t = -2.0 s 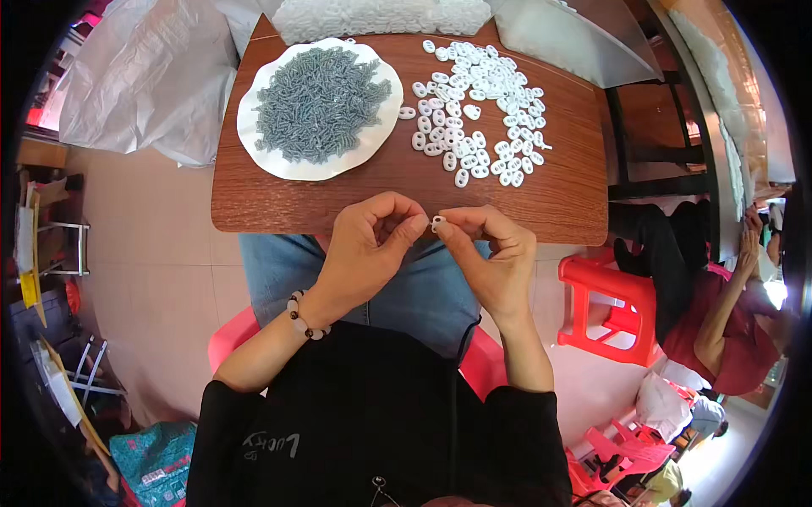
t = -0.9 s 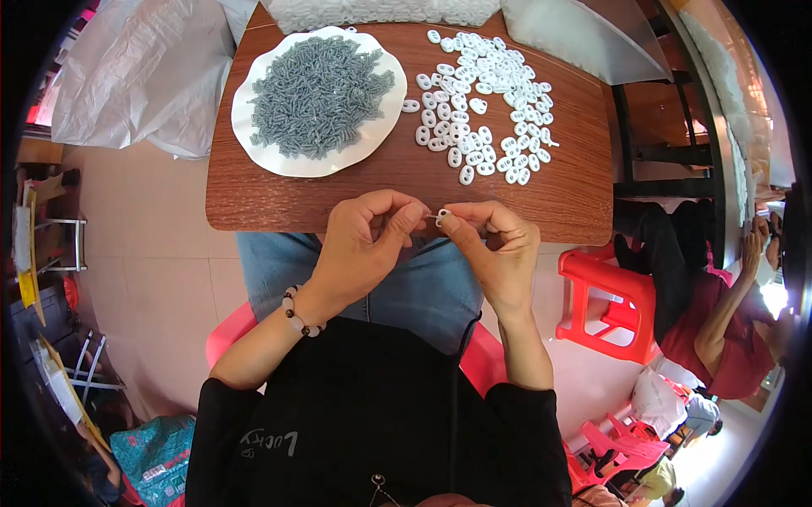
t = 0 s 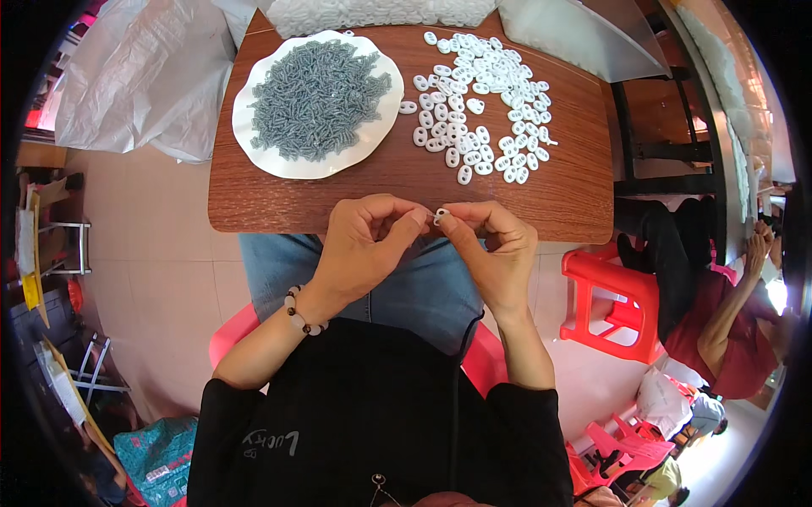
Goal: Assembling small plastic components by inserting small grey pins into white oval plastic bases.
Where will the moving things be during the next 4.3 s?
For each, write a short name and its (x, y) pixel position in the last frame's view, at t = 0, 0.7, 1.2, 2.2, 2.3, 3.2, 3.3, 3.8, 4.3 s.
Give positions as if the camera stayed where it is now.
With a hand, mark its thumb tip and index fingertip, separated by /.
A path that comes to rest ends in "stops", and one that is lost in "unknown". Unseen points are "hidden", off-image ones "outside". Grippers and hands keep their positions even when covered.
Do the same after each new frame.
white plastic insert: (440, 217) (439, 212) (509, 202) (499, 210) (492, 211) (463, 224) (461, 226) (455, 233) (455, 233)
small grey spring pin: (430, 215) (472, 205) (499, 198) (488, 205) (483, 207) (453, 218) (450, 219) (444, 231) (446, 233)
white oval plastic base: (464, 175) (464, 175) (464, 175) (433, 196) (431, 203) (433, 223) (432, 223) (431, 226) (435, 229)
left hand: (421, 214)/(429, 218) (426, 214)/(429, 213) (410, 189)/(418, 176) (427, 194)/(437, 180) (424, 200)/(435, 186) (425, 216)/(435, 212) (420, 214)/(433, 214) (421, 218)/(435, 217) (424, 223)/(436, 220)
right hand: (448, 223)/(448, 211) (443, 220)/(442, 211) (512, 211)/(511, 199) (504, 216)/(504, 201) (500, 215)/(499, 200) (472, 228)/(471, 220) (470, 230)/(469, 222) (461, 234)/(464, 227) (460, 234)/(464, 229)

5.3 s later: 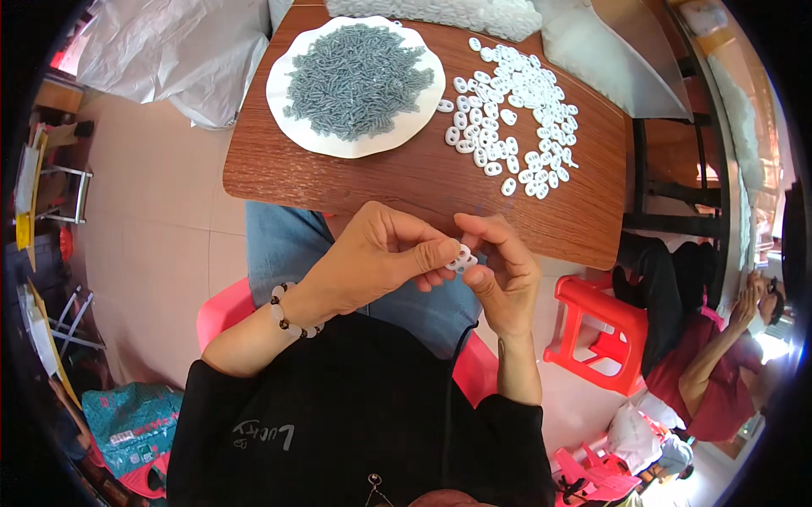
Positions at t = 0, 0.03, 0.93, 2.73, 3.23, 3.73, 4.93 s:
white plastic insert: (469, 262) (470, 263) (473, 269) (462, 280) hidden hidden hidden
white oval plastic base: (458, 257) (458, 258) (465, 264) (456, 281) (490, 241) (497, 242) hidden
left hand: (454, 245)/(458, 257) (455, 246)/(458, 258) (469, 260)/(455, 281) (456, 277)/(446, 296) (490, 237)/(489, 256) (484, 205)/(498, 240) (642, 42)/(615, 26)
right hand: (458, 277)/(462, 222) (457, 278)/(459, 220) (463, 287)/(447, 236) (441, 309)/(445, 262) (506, 256)/(473, 213) (530, 245)/(480, 211) (555, 234)/(516, 219)

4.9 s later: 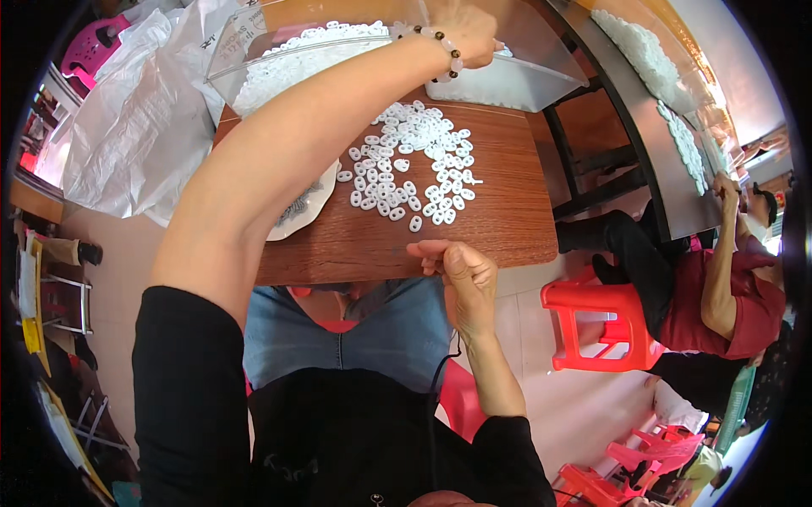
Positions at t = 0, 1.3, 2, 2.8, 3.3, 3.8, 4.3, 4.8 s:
white oval plastic base: (401, 165) (399, 165) (354, 228) stops
white plastic insert: hidden hidden hidden (401, 170) (397, 192) (391, 214) (383, 239) (375, 266)
left hand: (499, 39)/(472, 39) (353, 269)/(362, 266) (350, 248)/(348, 233) (275, 203)/(270, 192) (264, 176)/(264, 180) (314, 211)/(318, 215) (358, 255)/(363, 257) (358, 259)/(361, 276)
right hand: (455, 248)/(422, 248) (406, 166)/(409, 163) (367, 232)/(362, 219) (407, 170)/(414, 168) (406, 192)/(405, 188) (329, 224)/(329, 224) (370, 258)/(371, 262) (369, 276)/(371, 260)

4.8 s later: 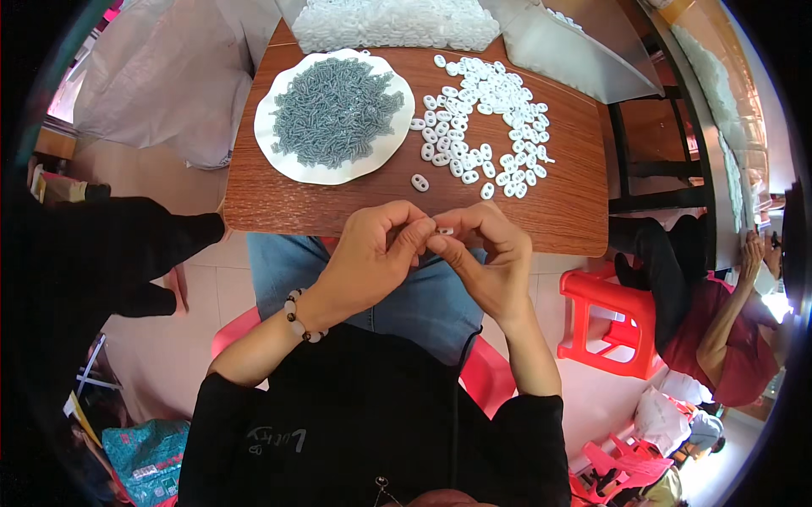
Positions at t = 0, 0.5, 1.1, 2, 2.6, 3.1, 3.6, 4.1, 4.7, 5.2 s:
white plastic insert: (445, 231) hidden hidden (456, 233) (449, 246) stops
small grey spring pin: hidden hidden hidden (421, 220) (439, 245) stops
left hand: (429, 220)/(426, 239) (424, 230)/(436, 243) (427, 232)/(427, 229) (412, 218)/(413, 217) (432, 240)/(433, 242) (432, 246)/(432, 246) (432, 248)/(429, 247) (434, 244)/(433, 248) stops
right hand: (436, 241)/(441, 223) (438, 241)/(439, 236) (448, 240)/(439, 235) (456, 239)/(447, 229) (451, 253)/(456, 222) stops

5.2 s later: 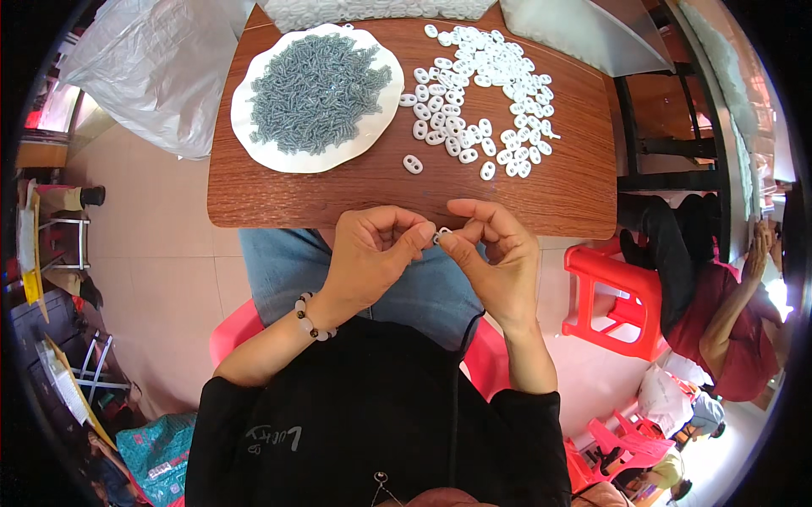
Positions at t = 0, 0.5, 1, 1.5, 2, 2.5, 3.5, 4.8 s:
white plastic insert: (441, 234) (441, 235) (463, 226) (502, 226) (498, 222) (503, 221) (497, 222) (455, 236)
small grey spring pin: (435, 236) (433, 235) (454, 219) (495, 217) (490, 213) (496, 213) (489, 218) (444, 230)
white oval plastic base: (468, 156) (468, 156) (468, 156) (468, 156) hidden hidden (452, 248) (425, 230)
left hand: (430, 229)/(431, 228) (431, 230)/(432, 229) (424, 217)/(430, 215) (446, 169)/(445, 148) (460, 160)/(462, 148) (469, 139)/(467, 132) (442, 240)/(455, 237) (416, 226)/(430, 218)
right hand: (444, 242)/(453, 205) (444, 241)/(451, 205) (462, 234)/(475, 199) (506, 236)/(523, 198) (501, 232)/(518, 195) (504, 228)/(510, 204) (505, 223)/(502, 217) (463, 238)/(461, 232)

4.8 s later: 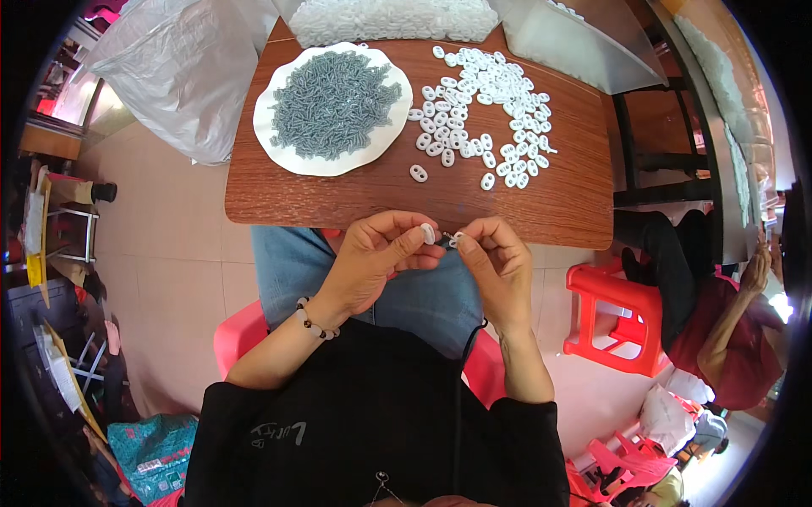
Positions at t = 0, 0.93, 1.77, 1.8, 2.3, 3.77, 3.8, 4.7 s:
white plastic insert: (455, 240) (453, 241) (452, 241) (452, 241) (446, 245) (445, 293) (444, 293) (437, 298)
white oval plastic base: (428, 233) (429, 236) (430, 236) (430, 236) (434, 246) (438, 287) (437, 287) (431, 301)
left hand: (420, 229)/(433, 223) (417, 237)/(426, 226) (419, 239)/(426, 230) (419, 238)/(426, 230) (427, 251)/(435, 239) (435, 285)/(431, 307) (435, 285)/(430, 308) (426, 297)/(411, 318)
right hand: (463, 241)/(462, 237) (459, 243)/(463, 237) (459, 242)/(463, 238) (458, 242)/(463, 238) (446, 252)/(451, 236) (433, 316)/(425, 265) (433, 317)/(424, 266) (427, 325)/(422, 273)

